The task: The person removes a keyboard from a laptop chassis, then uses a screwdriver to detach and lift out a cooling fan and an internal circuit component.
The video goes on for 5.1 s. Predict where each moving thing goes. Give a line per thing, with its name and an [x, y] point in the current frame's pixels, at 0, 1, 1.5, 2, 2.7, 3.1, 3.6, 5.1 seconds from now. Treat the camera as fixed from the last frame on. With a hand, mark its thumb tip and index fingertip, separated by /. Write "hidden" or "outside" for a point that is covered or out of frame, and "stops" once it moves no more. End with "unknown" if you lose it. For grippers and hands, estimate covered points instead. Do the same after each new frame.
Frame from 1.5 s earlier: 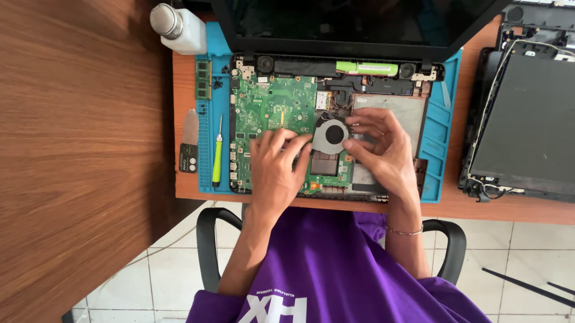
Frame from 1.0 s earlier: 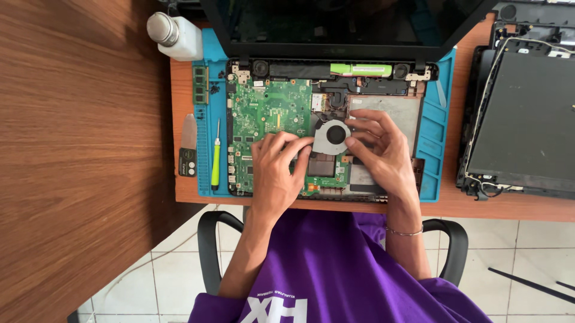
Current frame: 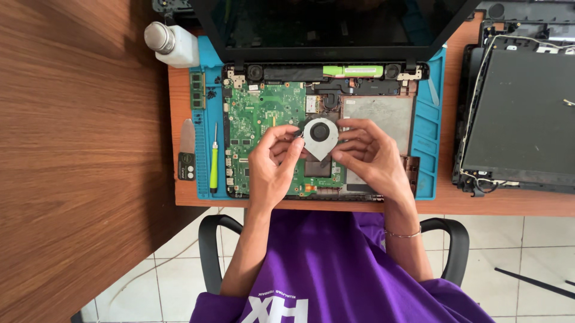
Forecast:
silver cooling fan: [320, 137] [367, 135] [386, 124] [445, 81] outside outside outside outside
left hand: [300, 141]/[299, 131] [340, 138]/[339, 131] [357, 127]/[357, 120] [412, 81]/[410, 76] outside outside outside [304, 98]/[306, 86]
right hand: [335, 154]/[339, 124] [387, 149]/[387, 125] [407, 139]/[406, 117] [474, 98]/[468, 75] outside outside outside [415, 111]/[408, 89]

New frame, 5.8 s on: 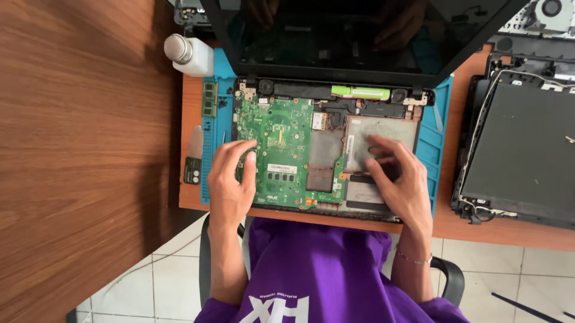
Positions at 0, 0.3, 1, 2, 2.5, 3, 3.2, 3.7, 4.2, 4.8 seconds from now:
left hand: [253, 153]/[253, 141] [251, 154]/[250, 142] [255, 155]/[255, 144] [315, 128]/[319, 118] [317, 131]/[323, 118] [316, 133]/[323, 118] [316, 133]/[322, 119] [310, 131]/[313, 109] [302, 132]/[304, 112] [301, 132]/[304, 113]
right hand: [369, 161]/[372, 136] [352, 143]/[356, 118] [344, 134]/[350, 127] [335, 116]/[336, 109] [334, 111]/[337, 108] [333, 115]/[334, 111] [334, 118]/[336, 113] [330, 131]/[333, 108] [325, 130]/[328, 107] [332, 130]/[335, 109]

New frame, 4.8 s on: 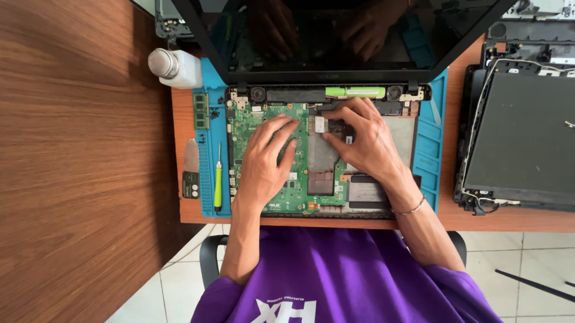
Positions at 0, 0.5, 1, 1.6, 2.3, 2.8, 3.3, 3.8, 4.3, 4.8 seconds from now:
small white-labelled wireless card: [321, 125] [318, 130] [320, 137] [332, 149] [360, 152] [439, 120] outside outside outside outside
left hand: [294, 143]/[296, 124] [294, 142]/[294, 125] [307, 145]/[304, 133] [322, 155]/[318, 154] [353, 163]/[354, 139] [424, 135]/[434, 106] outside outside outside outside
right hand: [325, 138]/[326, 117] [323, 142]/[323, 119] [325, 150]/[324, 126] [342, 154]/[340, 139] [364, 165]/[361, 143] [432, 142]/[435, 113] outside outside outside outside

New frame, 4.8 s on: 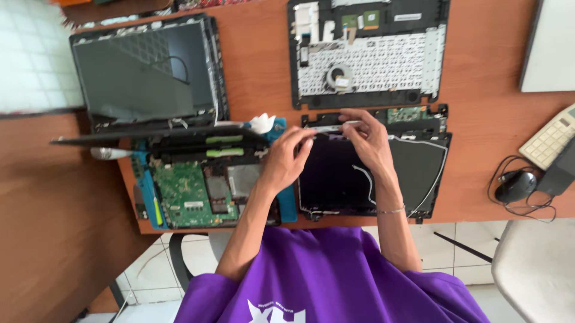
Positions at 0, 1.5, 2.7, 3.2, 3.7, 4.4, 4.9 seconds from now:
left hand: [310, 140]/[313, 132] [159, 206]/[157, 197] [159, 207]/[158, 196] [162, 213]/[153, 207] [165, 212]/[156, 206] stops
right hand: [345, 127]/[343, 113] [276, 186]/[276, 176] [285, 176]/[286, 167] [285, 176]/[282, 169] [287, 179]/[284, 170] [247, 225]/[240, 194] [242, 223]/[238, 186]

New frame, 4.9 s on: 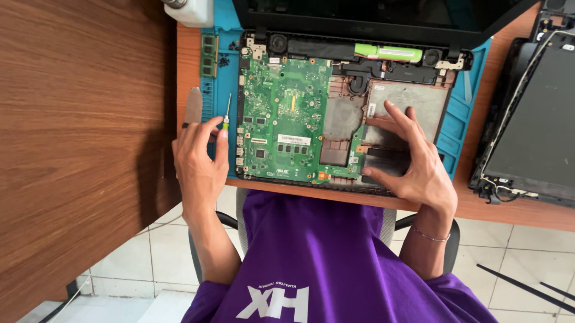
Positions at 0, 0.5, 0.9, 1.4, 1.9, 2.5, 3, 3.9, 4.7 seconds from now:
green-handled screwdriver: [225, 127] [225, 128] [250, 127] [341, 140] hidden hidden hidden hidden hidden
left hand: [225, 132]/[221, 119] [228, 131]/[221, 117] [247, 132]/[250, 117] [322, 146]/[326, 141] [327, 145]/[328, 143] [345, 157]/[344, 151] [356, 157]/[354, 155] [343, 148]/[345, 135] [354, 140]/[354, 130]
right hand: [362, 173]/[389, 101] [362, 164]/[381, 104] [349, 179]/[358, 117] [345, 181]/[358, 115] [344, 181]/[359, 115] [344, 178]/[362, 119] [350, 172]/[360, 118] [346, 173]/[364, 125] [354, 168]/[361, 121]

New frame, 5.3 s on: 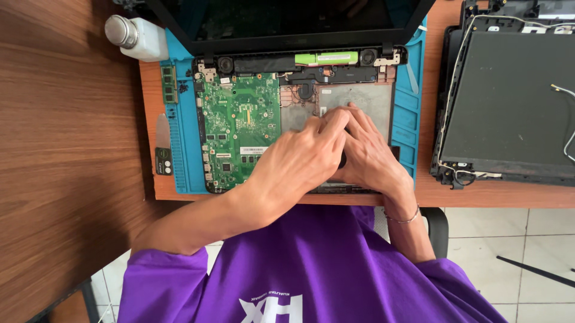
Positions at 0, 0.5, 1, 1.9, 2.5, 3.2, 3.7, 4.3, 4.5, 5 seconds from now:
left hand: [321, 140]/[320, 129] [316, 139]/[317, 125] [309, 140]/[308, 134] [308, 140]/[309, 133] [310, 146]/[312, 135] [310, 144]/[309, 135] [307, 140]/[306, 135] [304, 135]/[303, 132] [306, 146]/[309, 139] [304, 142]/[306, 133]
right hand: [327, 168]/[325, 120] [318, 179]/[326, 117] stops

